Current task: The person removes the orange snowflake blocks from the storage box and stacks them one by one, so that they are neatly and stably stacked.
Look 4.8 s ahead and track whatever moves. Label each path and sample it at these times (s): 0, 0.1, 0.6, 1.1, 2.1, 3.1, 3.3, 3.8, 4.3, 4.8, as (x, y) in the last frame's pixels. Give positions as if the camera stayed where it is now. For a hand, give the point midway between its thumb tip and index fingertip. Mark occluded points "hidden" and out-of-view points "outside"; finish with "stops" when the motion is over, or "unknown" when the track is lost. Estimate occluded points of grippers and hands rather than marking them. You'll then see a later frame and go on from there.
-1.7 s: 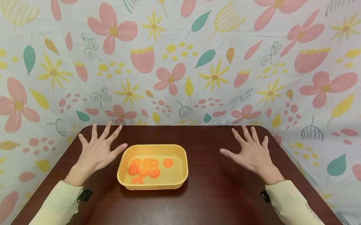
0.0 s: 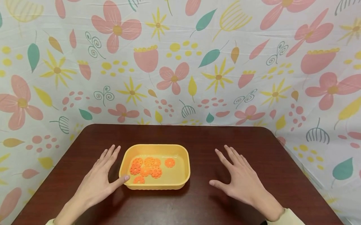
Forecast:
left hand: (131, 161) (131, 162) (134, 166) stops
right hand: (218, 165) (214, 165) (190, 163) (171, 164) (162, 170) (161, 173) (161, 174) (160, 173) stops

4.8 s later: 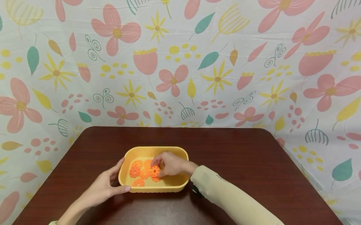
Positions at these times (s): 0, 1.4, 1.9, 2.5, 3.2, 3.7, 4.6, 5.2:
orange snowflake block: (155, 171) (163, 162) (178, 155) (197, 153) (210, 157) (212, 161) stops
right hand: (160, 173) (169, 162) (183, 156) (203, 154) (217, 158) (218, 161) (220, 162) (220, 163)

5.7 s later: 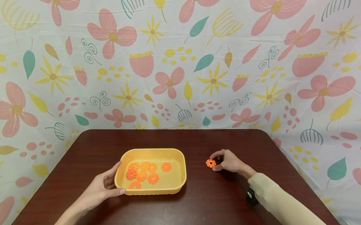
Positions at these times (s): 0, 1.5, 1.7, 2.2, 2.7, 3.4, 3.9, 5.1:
right hand: (217, 165) (213, 160) (209, 160) (193, 163) (178, 168) (166, 173) (161, 177) (161, 179)

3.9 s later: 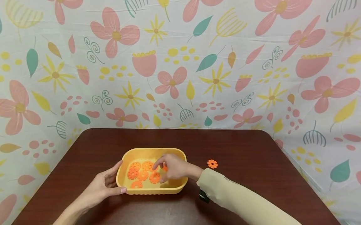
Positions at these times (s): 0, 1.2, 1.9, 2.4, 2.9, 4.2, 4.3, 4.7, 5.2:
orange snowflake block: (155, 178) (155, 178) (155, 178) (156, 178) (156, 179) (156, 175) (156, 175) (158, 172) (167, 166)
right hand: (162, 177) (162, 179) (163, 179) (163, 179) (162, 180) (162, 176) (163, 175) (164, 172) (173, 167)

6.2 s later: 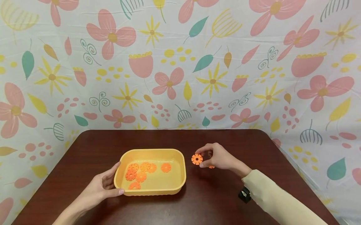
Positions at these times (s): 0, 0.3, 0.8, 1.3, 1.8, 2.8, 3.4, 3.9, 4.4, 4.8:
orange snowflake block: (197, 159) (204, 161) (212, 163) stops
right hand: (204, 160) (211, 162) (218, 163) (217, 164) (217, 164) (217, 165) (218, 164) (214, 163) (206, 163) (198, 164)

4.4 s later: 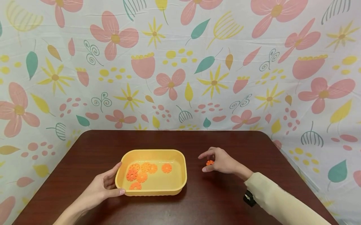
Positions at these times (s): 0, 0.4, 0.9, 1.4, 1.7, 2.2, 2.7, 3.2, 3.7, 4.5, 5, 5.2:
right hand: (207, 164) (199, 164) (192, 164) (186, 164) (181, 167) (172, 170) (162, 171) (159, 171) stops

